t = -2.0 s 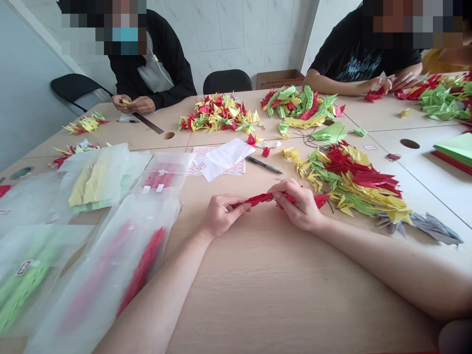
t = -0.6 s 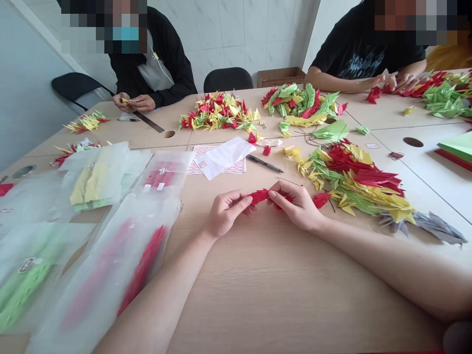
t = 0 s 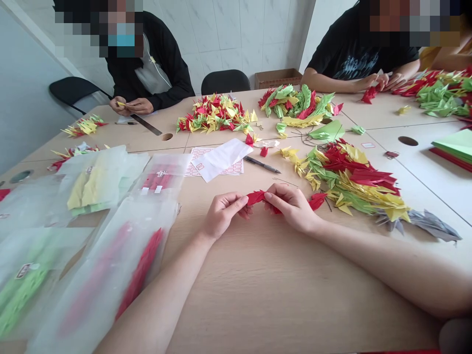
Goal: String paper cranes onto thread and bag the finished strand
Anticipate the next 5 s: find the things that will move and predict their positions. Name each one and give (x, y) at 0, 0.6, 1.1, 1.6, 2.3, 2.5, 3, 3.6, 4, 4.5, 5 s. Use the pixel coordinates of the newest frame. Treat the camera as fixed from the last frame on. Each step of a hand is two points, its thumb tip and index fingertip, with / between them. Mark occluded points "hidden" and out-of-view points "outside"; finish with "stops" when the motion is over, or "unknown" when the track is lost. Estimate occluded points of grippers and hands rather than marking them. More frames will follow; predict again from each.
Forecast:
strand of red paper cranes: (265, 198) (264, 205) (265, 202) (267, 203) (267, 201) (267, 199) (267, 201) (270, 203) (266, 208) stops
left hand: (250, 198)/(251, 208) (251, 200)/(249, 214) (257, 205)/(254, 209) (261, 209)/(255, 211) (254, 202)/(254, 203) (253, 202)/(252, 204) (255, 203)/(255, 202) (259, 209)/(259, 209) (255, 208)/(258, 204) (250, 208)/(259, 207) (258, 211)/(259, 210)
right hand: (265, 194)/(268, 207) (261, 203)/(259, 204) (264, 197)/(265, 194) (265, 194)/(267, 197) (266, 206)/(260, 191) (268, 201)/(264, 186) (269, 199)/(265, 192) (265, 211)/(260, 213) (265, 218)/(262, 217) (266, 210)/(262, 212) (266, 205)/(260, 207)

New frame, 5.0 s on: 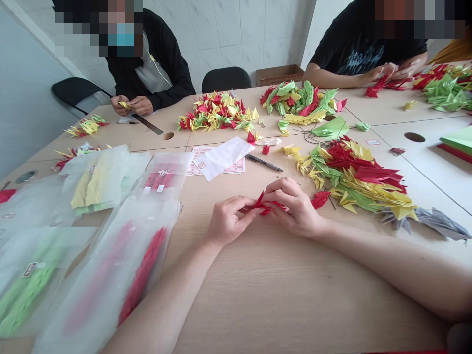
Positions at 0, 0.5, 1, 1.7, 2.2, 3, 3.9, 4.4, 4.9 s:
strand of red paper cranes: (269, 206) (273, 204) (273, 204) (268, 200) (266, 194) (273, 194) (273, 197) stops
left hand: (260, 210)/(261, 208) (261, 208)/(262, 210) (255, 201)/(248, 208) (252, 205)/(250, 201) (248, 201)/(246, 204) (243, 194)/(239, 192) (257, 207)/(258, 203) (260, 207)/(259, 208) (257, 203)/(261, 199)
right hand: (269, 204)/(263, 206) (261, 207)/(265, 203) (260, 209)/(255, 196) (264, 199)/(259, 200) (269, 191)/(267, 189) (291, 192)/(281, 193) (266, 203)/(264, 204) (267, 200)/(262, 204) (265, 199)/(266, 206)

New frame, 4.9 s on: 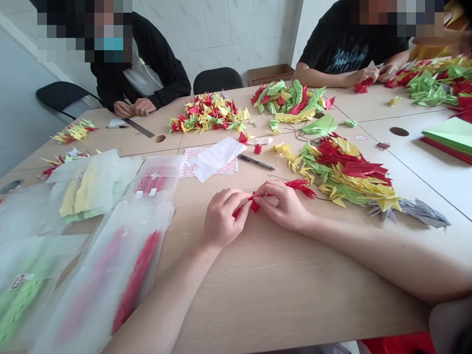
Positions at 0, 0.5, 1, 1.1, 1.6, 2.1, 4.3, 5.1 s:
translucent zip bag with red cranes: (114, 279) (114, 279) (114, 279) (114, 279) (114, 279) (114, 279) (96, 265) (128, 198)
left hand: (248, 202)/(252, 198) (247, 204)/(251, 204) (248, 203)/(251, 197) (249, 202)/(251, 199) (243, 201)/(247, 203) (240, 195)/(243, 194) (76, 267)/(14, 319) (87, 208)/(88, 206)
right hand: (257, 198)/(258, 205) (257, 200)/(260, 205) (258, 197)/(261, 202) (257, 198)/(260, 202) (257, 198)/(260, 203) (258, 193)/(251, 192) (257, 214)/(251, 216) (257, 216)/(250, 217)

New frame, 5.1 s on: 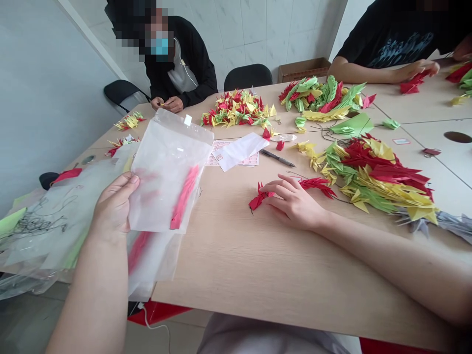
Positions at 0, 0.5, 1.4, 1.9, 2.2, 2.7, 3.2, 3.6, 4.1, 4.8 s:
strand of red paper cranes: (285, 190) (285, 190) (282, 189) (280, 187) (279, 184) (280, 184) (282, 181) (283, 179) (283, 181) (284, 188)
translucent zip bag with red cranes: (169, 173) (168, 183) (168, 198) stops
right hand: (271, 205)/(264, 206) (271, 205)/(266, 205) (272, 196)/(264, 185) (272, 194)/(268, 193) (282, 185)/(275, 185) (284, 187)/(278, 185) (282, 181)/(282, 181) (283, 178)/(278, 177) (280, 181)/(282, 183) (275, 187)/(274, 182)

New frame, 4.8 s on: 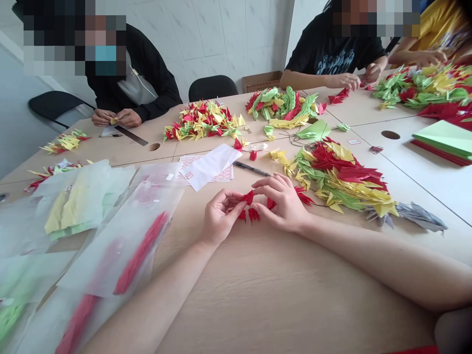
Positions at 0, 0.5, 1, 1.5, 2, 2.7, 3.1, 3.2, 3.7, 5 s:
strand of red paper cranes: (264, 205) (264, 203) (262, 202) (263, 203) (265, 202) (265, 199) (263, 196) (263, 196) (262, 193) (259, 196)
left hand: (249, 203)/(243, 199) (246, 201)/(245, 206) (247, 201)/(247, 205) (247, 202)/(246, 208) (257, 210)/(256, 204) (254, 211)/(254, 203) (252, 207)/(250, 203) (250, 206)/(249, 202) (244, 201)/(243, 197) (245, 202)/(244, 197)
right hand: (254, 205)/(253, 199) (253, 202)/(255, 206) (253, 200)/(258, 207) (252, 201)/(256, 203) (259, 193)/(261, 197) stops

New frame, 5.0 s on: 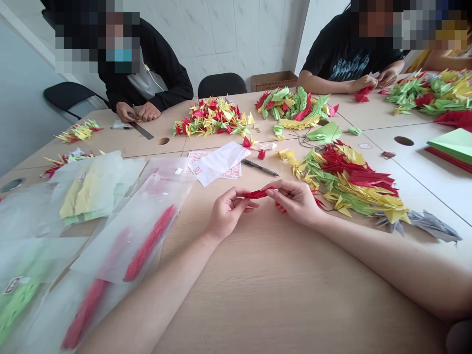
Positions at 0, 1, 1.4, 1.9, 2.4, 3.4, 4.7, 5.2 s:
left hand: (254, 199)/(252, 195) (254, 203)/(256, 196) (253, 202)/(257, 196) (251, 201)/(255, 196) (258, 203)/(260, 194) (251, 193)/(258, 191) (252, 200)/(258, 207) (251, 198)/(255, 200)
right hand: (268, 192)/(262, 192) (267, 198)/(258, 196) (267, 199)/(258, 197) (268, 200)/(257, 195) (270, 191)/(270, 192) (268, 190)/(268, 198) (264, 204)/(259, 197) (265, 197)/(262, 197)

